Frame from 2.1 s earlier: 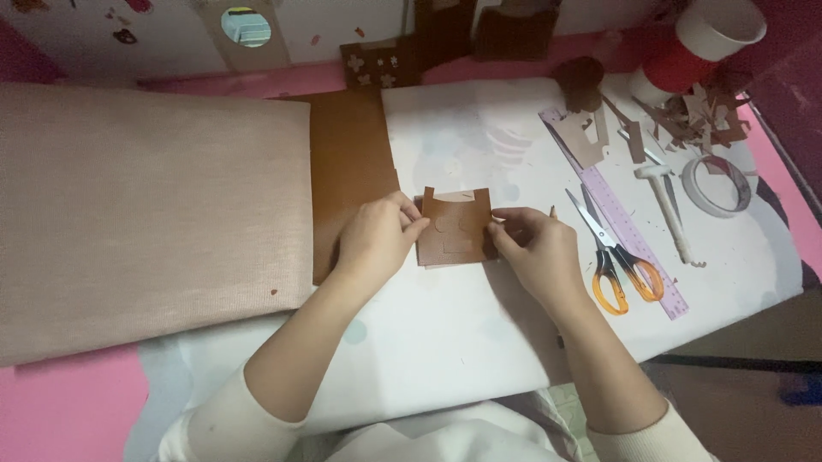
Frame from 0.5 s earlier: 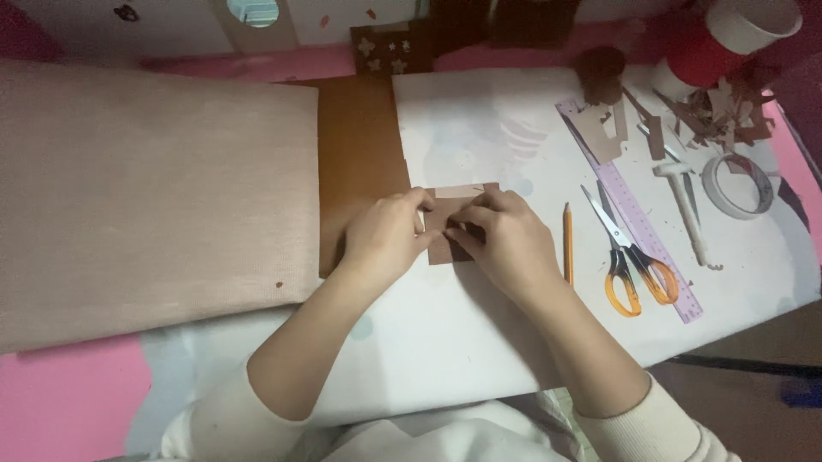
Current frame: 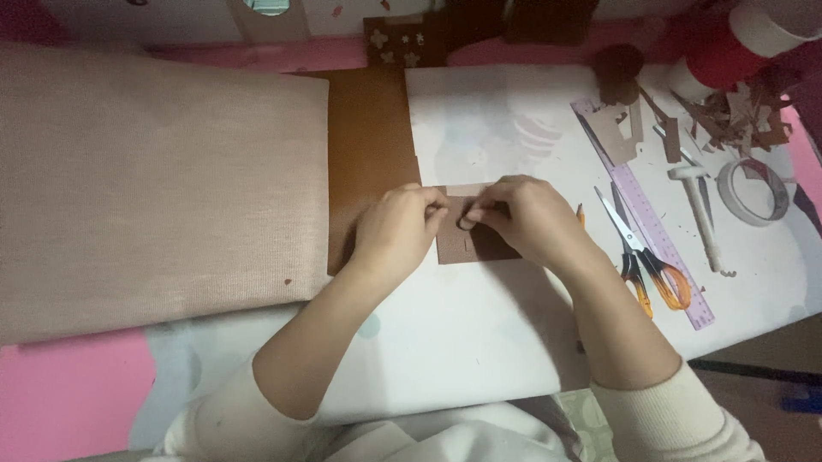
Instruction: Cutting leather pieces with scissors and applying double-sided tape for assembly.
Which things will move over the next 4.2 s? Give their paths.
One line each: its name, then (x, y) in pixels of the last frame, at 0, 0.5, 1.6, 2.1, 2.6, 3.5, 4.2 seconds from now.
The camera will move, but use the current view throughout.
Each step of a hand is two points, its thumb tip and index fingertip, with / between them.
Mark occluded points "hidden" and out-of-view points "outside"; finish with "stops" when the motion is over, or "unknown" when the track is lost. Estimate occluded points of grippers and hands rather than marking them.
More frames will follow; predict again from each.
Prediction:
small leather circle: hidden hidden (477, 195) (483, 203) (486, 231) (482, 215) (487, 212)
left hand: (437, 219)/(441, 214) (444, 238)/(445, 222) (452, 234)/(455, 217) (453, 233)/(455, 218) (453, 234)/(455, 217) (455, 230)/(460, 215) (455, 226)/(460, 209)
right hand: (478, 215)/(482, 211) (479, 203)/(479, 195) (509, 199)/(507, 188) (494, 212)/(498, 200) (503, 229)/(508, 217) (500, 221)/(509, 229) (489, 241)/(493, 222)

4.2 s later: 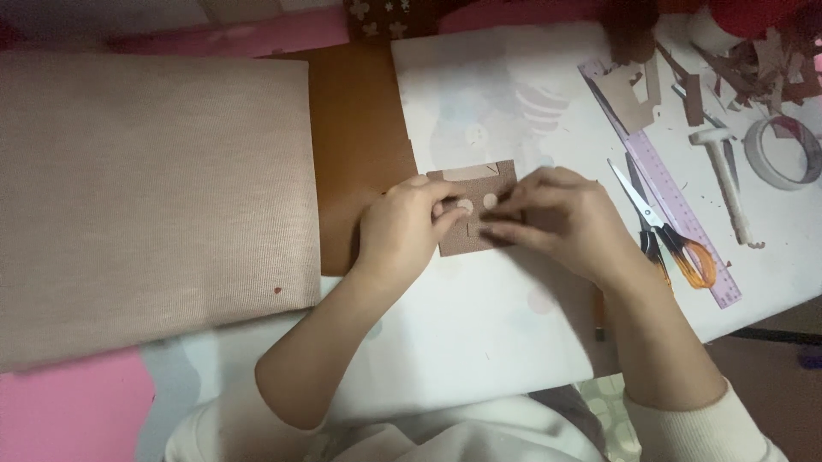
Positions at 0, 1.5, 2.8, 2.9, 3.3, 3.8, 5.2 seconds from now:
small leather circle: (465, 205) (464, 209) (472, 204) (472, 204) (471, 204) (494, 201) (466, 203)
left hand: (455, 218)/(460, 198) (459, 216)/(453, 198) (446, 225)/(431, 218) (445, 217)/(430, 213) (468, 220)/(469, 202) (489, 212)/(484, 203) (464, 209)/(467, 199)
right hand: (492, 233)/(496, 210) (506, 216)/(506, 195) (535, 208)/(537, 200) (533, 207)/(536, 198) (516, 215)/(514, 205) (516, 220)/(518, 213) (606, 224)/(611, 221)

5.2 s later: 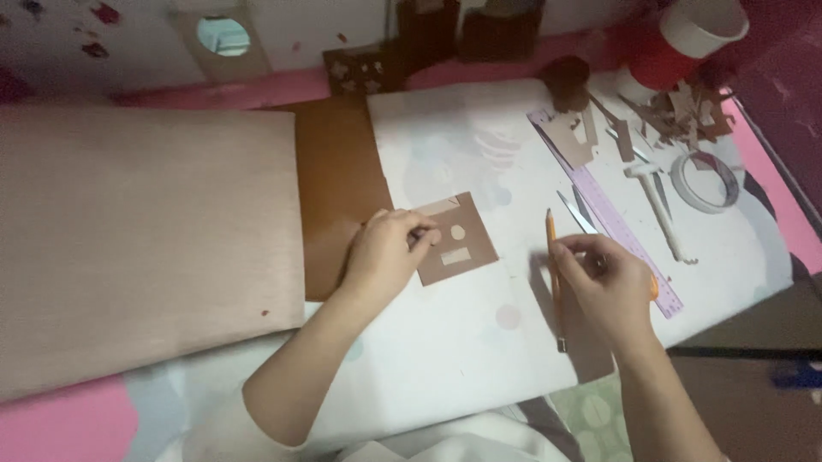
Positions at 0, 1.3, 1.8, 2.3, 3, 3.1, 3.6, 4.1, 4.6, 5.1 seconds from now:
white double-sided tape roll: (705, 181) (703, 187) (432, 180) (423, 179) (440, 177) (443, 183) (428, 200) (446, 203) (413, 194) (411, 198)
left hand: (431, 241)/(433, 231) (427, 227)/(436, 215) (421, 190)/(436, 197) (386, 185)/(409, 186) (401, 189)/(370, 164) (420, 195)/(396, 159) (454, 242)/(445, 225) (460, 242)/(450, 199) (440, 228)/(435, 205) (438, 233)/(434, 209)
right hand: (555, 250)/(560, 247) (678, 206)/(687, 199) (449, 209)/(453, 209) (451, 185)/(447, 162) (472, 184)/(467, 171) (474, 183)/(466, 172) (467, 177)/(453, 177) (499, 169)/(456, 190) (450, 218)/(455, 184) (475, 169)/(475, 168)

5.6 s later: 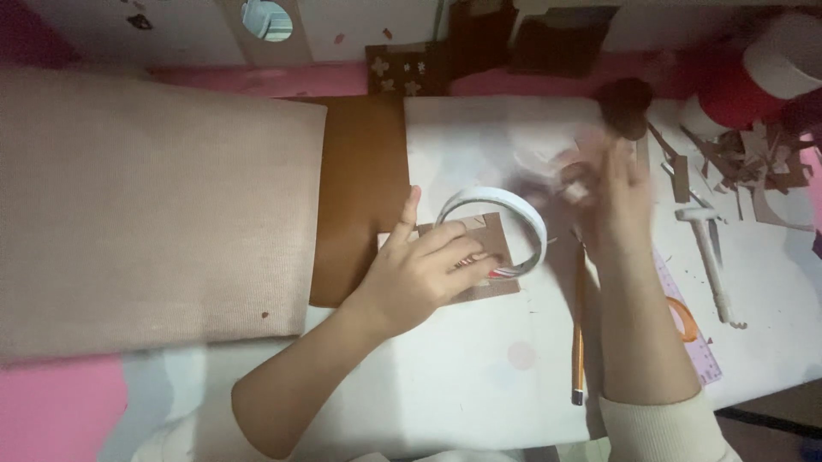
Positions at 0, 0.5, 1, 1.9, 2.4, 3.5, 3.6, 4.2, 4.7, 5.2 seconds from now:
white double-sided tape roll: (492, 232) (494, 205) (466, 212) (472, 213) (454, 216) (469, 210) (463, 209) (469, 211) (450, 209) (456, 217)
left hand: (484, 264)/(496, 256) (477, 265)/(471, 212) (476, 259)/(465, 268) (478, 264)/(478, 245) (448, 233)/(452, 232) (476, 273)/(476, 229) (472, 266)/(471, 216) (467, 266)/(472, 251) (472, 256)/(472, 222) (487, 263)/(483, 233)
right hand: (618, 143)/(591, 136) (511, 264)/(519, 244) (467, 258)/(477, 254) (476, 275)/(493, 267) (463, 269)/(467, 252) (492, 252)/(493, 243) (490, 269)/(493, 254) (502, 242)/(498, 226) (478, 242)/(485, 216) (488, 235)/(500, 227)

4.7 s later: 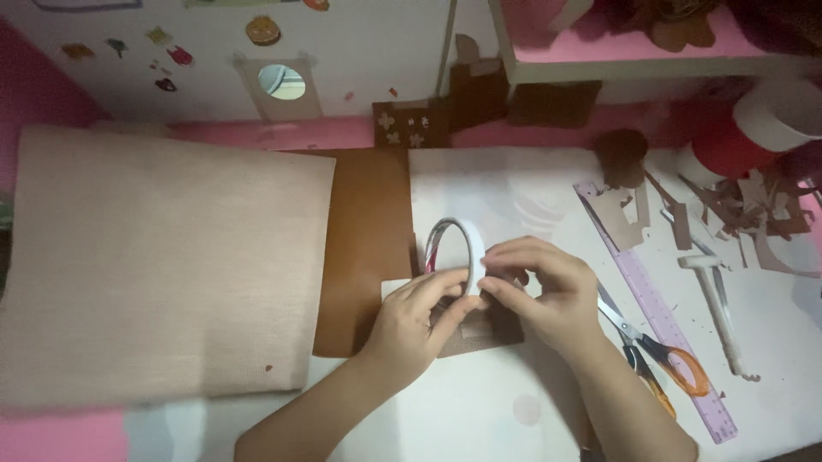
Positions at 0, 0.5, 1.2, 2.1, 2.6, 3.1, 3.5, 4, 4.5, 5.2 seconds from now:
white double-sided tape roll: (455, 259) (457, 272) (452, 280) (454, 279) (445, 285) (444, 276) (445, 286) (450, 293) (459, 304) (463, 302)
orange-handled scissors: (637, 338) (637, 338) (637, 338) (637, 338) (637, 338) (637, 338) (649, 344) (601, 384) (531, 367) (536, 375)
left hand: (476, 305)/(476, 273) (491, 314)/(487, 284) (483, 316)/(483, 287) (484, 312)/(486, 284) (490, 301)/(495, 283) (481, 294)/(482, 274) (482, 300)/(480, 281) (484, 305)/(478, 282) (488, 319)/(483, 292) (489, 322)/(456, 303)
right hand: (482, 291)/(487, 266) (491, 286)/(502, 277) (493, 288)/(502, 283) (498, 282)/(502, 282) (514, 291)/(510, 291) (652, 354)/(658, 348) (671, 411)/(713, 407) (568, 424)/(568, 408) (511, 413)/(534, 413) (517, 419)/(541, 432)

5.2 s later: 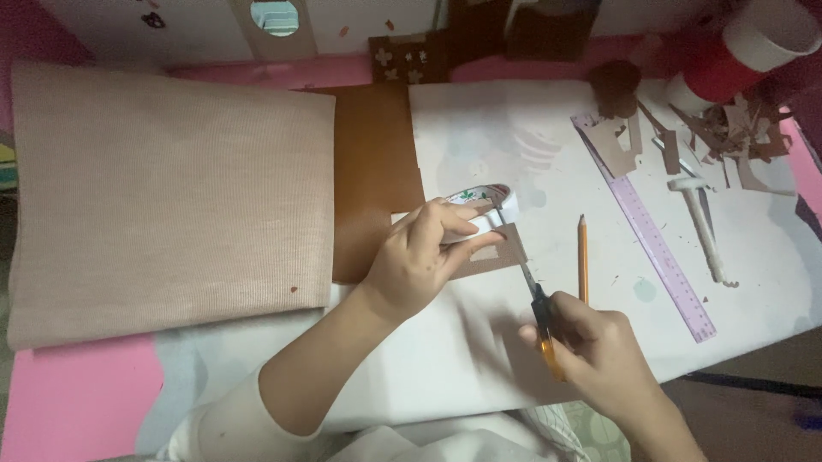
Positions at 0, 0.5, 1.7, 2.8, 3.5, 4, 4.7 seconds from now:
small leather circle: (467, 239) (467, 239) (467, 239) (467, 239) (460, 247) (467, 249) (504, 253)
white double-sided tape roll: (475, 212) (470, 210) (391, 194) stops
orange-handled scissors: (536, 293) (537, 291) (547, 292) (580, 267) (588, 260) stops
small white tape piece: hidden (508, 203) (488, 254) (463, 250) (466, 252) (470, 252) (521, 244)
left hand: (496, 239)/(465, 220) (497, 242)/(464, 234) (482, 242)/(489, 242) (463, 223)/(479, 218) (458, 256)/(460, 242) (463, 253)/(460, 245) (497, 260)/(502, 260)
right hand: (519, 333)/(540, 344) (518, 326)/(542, 342) (568, 331)/(592, 304) (590, 310)/(609, 289) (483, 260)/(484, 243) (483, 255)/(487, 249) (521, 252)/(516, 251)

